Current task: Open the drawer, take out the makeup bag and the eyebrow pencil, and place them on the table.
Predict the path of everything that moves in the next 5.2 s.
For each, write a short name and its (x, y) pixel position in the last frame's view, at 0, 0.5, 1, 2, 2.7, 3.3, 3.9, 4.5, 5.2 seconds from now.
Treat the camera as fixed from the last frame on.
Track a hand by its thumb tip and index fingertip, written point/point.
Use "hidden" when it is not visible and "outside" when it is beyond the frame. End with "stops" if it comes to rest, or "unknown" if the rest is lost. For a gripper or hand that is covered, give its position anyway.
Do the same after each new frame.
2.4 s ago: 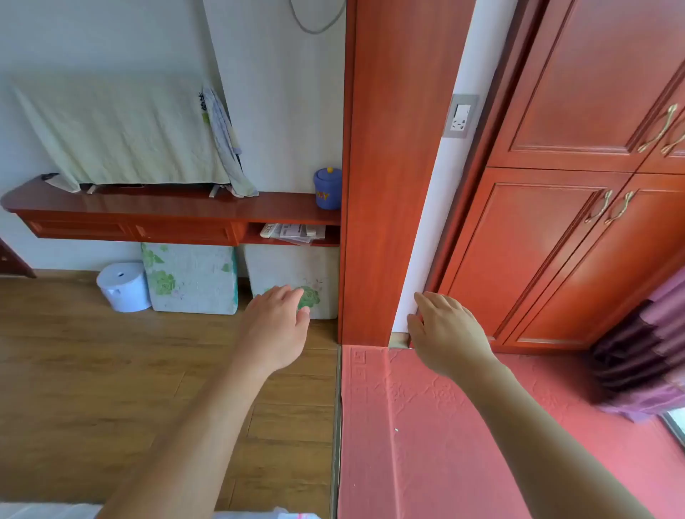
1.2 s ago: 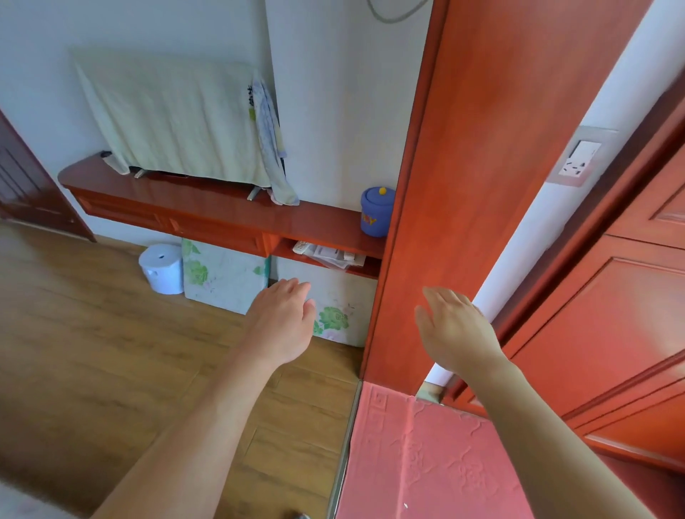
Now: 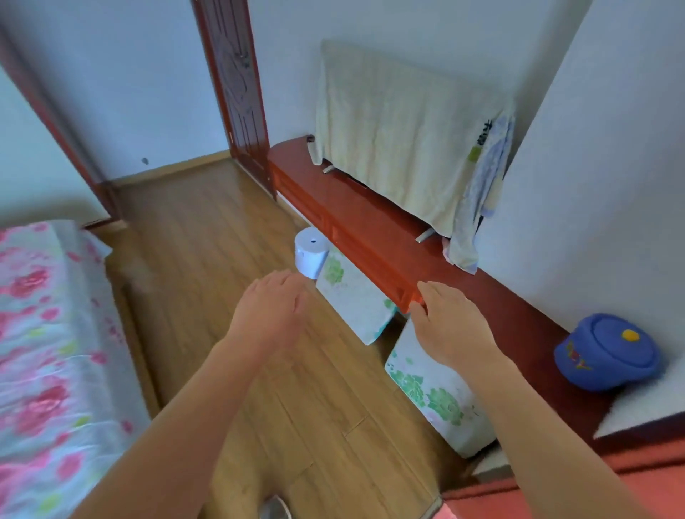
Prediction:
red-fronted wooden drawer: (301, 200) (301, 200) (301, 200) (301, 200) (301, 200) (301, 200) (298, 201) (298, 203) (287, 208)
left hand: (299, 291)/(298, 288) (197, 229)/(200, 220) (184, 173)/(184, 168) (233, 111)/(238, 111) (280, 130)/(287, 124) (284, 188)/(281, 184) (291, 192)/(291, 193) (289, 194)/(292, 196) (268, 207)/(269, 204)
right hand: (421, 301)/(426, 297) (284, 228)/(292, 232) (256, 171)/(262, 176) (271, 126)/(278, 133) (296, 140)/(312, 143) (293, 197)/(306, 208) (301, 209)/(311, 219) (300, 208)/(308, 217) (278, 218)/(289, 226)

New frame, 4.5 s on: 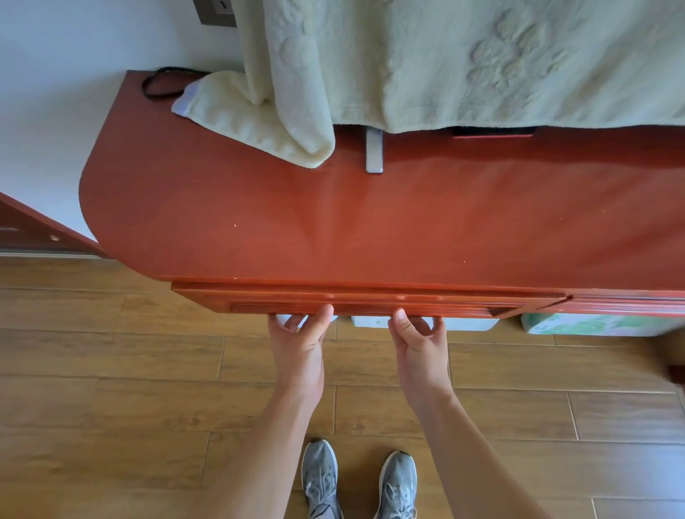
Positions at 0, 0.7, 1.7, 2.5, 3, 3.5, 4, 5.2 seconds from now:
red-fronted wooden drawer: (366, 302) (367, 349) (369, 431) (370, 414) stops
cream makeup bag: hidden (284, 296) (284, 296) (284, 296) (284, 296) (291, 359) (296, 352) (321, 241)
left hand: (334, 310)/(301, 290) (331, 401)/(285, 371) outside/(241, 503) outside/(212, 511) (281, 421)/(245, 356) (284, 416)/(247, 349) (268, 429)/(245, 345) (316, 279)/(286, 245)
right hand: (394, 313)/(411, 305) (403, 403)/(427, 380) outside/(466, 513) outside outside outside outside outside

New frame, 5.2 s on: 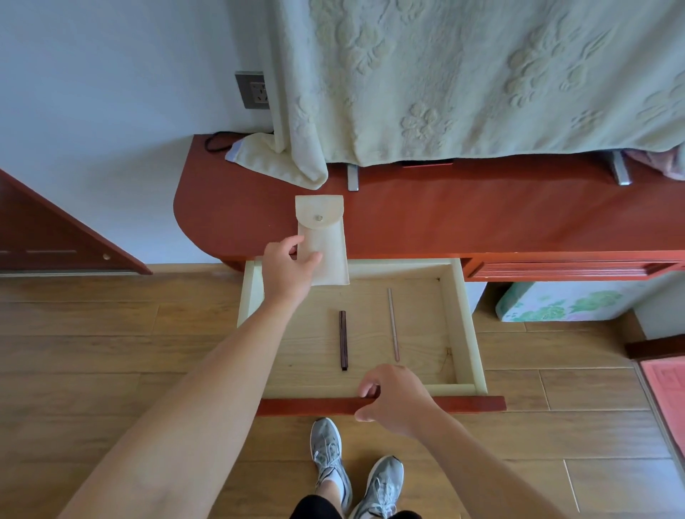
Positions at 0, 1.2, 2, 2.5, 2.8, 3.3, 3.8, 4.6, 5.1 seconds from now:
cream makeup bag: (322, 240) (324, 216) stops
dark brown eyebrow pencil: (344, 340) (344, 340) (344, 340) (345, 340) (346, 336) (381, 314) (384, 239) (393, 210) (393, 214)
thin pale pink pencil: (393, 324) (393, 324) (393, 324) (393, 318) (396, 317) (420, 309) (425, 237) (425, 212) (424, 215)
left hand: (320, 252)/(301, 235) (327, 256)/(308, 227) (344, 313)/(331, 302) (350, 328)/(342, 321) (348, 326)/(345, 318) (384, 303)/(382, 294) (387, 223)/(379, 217) (397, 198)/(390, 199) (399, 200)/(384, 192)
right hand: (354, 413)/(357, 394) (355, 414)/(358, 395) (383, 336)/(387, 327) (395, 322)/(395, 314) (399, 323)/(396, 318) (423, 318)/(416, 303) (429, 240)/(424, 235) (429, 212)/(426, 205) (424, 211)/(427, 202)

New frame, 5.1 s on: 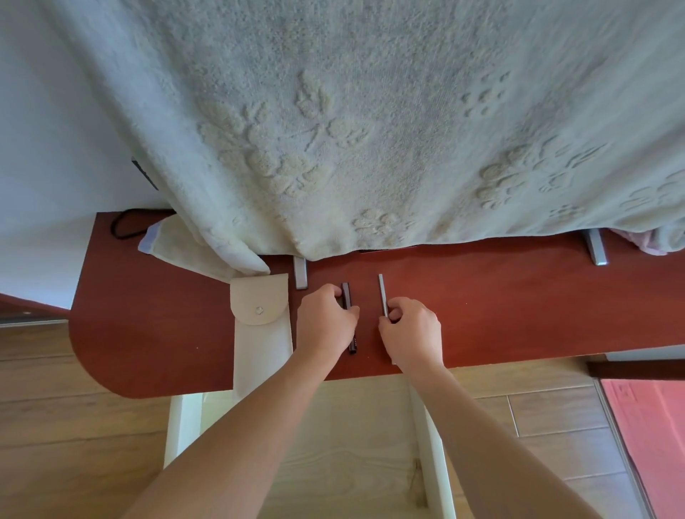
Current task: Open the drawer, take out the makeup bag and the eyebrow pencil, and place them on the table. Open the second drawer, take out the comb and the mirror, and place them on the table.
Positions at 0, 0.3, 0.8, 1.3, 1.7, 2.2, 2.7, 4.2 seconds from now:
red-fronted wooden drawer: (316, 455) (316, 455) (316, 455) (316, 455) (306, 450) (310, 440) (302, 405) (309, 371)
left hand: (355, 302)/(338, 288) (355, 304)/(339, 289) (349, 339)/(329, 308) outside/(297, 451) outside outside/(225, 487) (271, 451)/(204, 378) (236, 388)/(213, 370)
right hand: (385, 315)/(389, 299) (383, 317)/(389, 300) (382, 346)/(399, 324) outside/(371, 458) outside outside/(383, 488) (360, 442)/(414, 369) (381, 375)/(411, 358)

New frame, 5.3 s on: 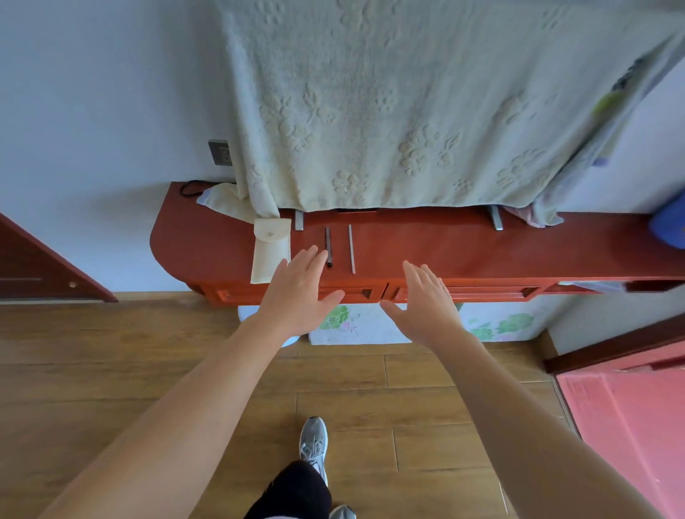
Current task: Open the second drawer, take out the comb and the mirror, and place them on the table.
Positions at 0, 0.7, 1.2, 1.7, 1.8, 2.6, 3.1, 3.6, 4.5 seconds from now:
red-fronted wooden drawer: (469, 292) (469, 292) (469, 292) (469, 292) (469, 292) (469, 292) (461, 295) (471, 304) (483, 329)
left hand: (340, 286)/(322, 246) (440, 239)/(426, 206) (538, 260)/(514, 227) (513, 279)/(495, 255) (504, 285)/(486, 264) (447, 298)/(413, 305) (440, 300)/(417, 299) (449, 321)/(425, 319) (465, 378)/(439, 376)
right hand: (383, 295)/(407, 257) (480, 256)/(502, 231) (574, 267)/(579, 241) (539, 285)/(539, 264) (532, 289)/(532, 269) (474, 298)/(478, 303) (469, 303)/(473, 298) (474, 321)/(481, 321) (491, 377)/(501, 379)

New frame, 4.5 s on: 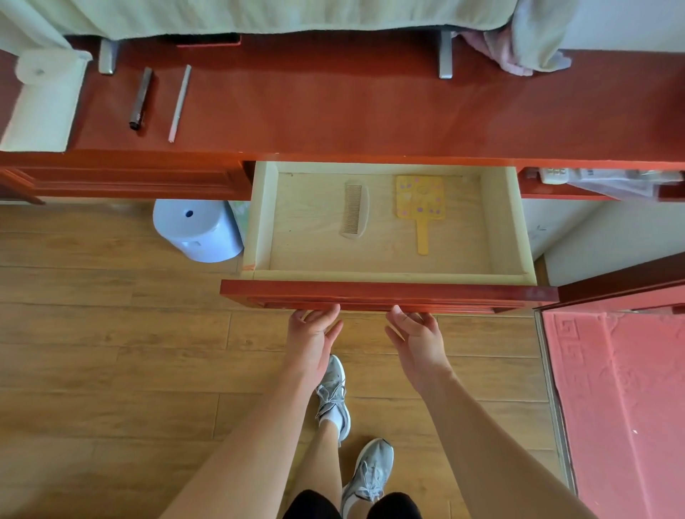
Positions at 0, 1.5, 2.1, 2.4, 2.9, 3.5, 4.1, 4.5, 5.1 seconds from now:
cream comb: (355, 211) (355, 211) (355, 211) (357, 208) (359, 212) (357, 218) (357, 208) (365, 129) (370, 102)
yellow hand mirror: (420, 205) (420, 205) (420, 205) (422, 206) (421, 208) (423, 200) (424, 194) (432, 94) (414, 77)
left hand: (341, 308)/(318, 304) (347, 298)/(343, 282) (363, 239)/(348, 212) (369, 215)/(342, 200) (365, 220)/(346, 205) (357, 220)/(348, 204) (363, 209)/(350, 190) (367, 138)/(354, 112) (376, 106)/(358, 87)
right hand: (389, 310)/(407, 313) (421, 305)/(424, 280) (413, 250)/(424, 240) (417, 225)/(430, 229) (424, 235)/(432, 242) (425, 233)/(439, 241) (438, 236)/(459, 244) (443, 140)/(467, 143) (417, 107)/(426, 119)

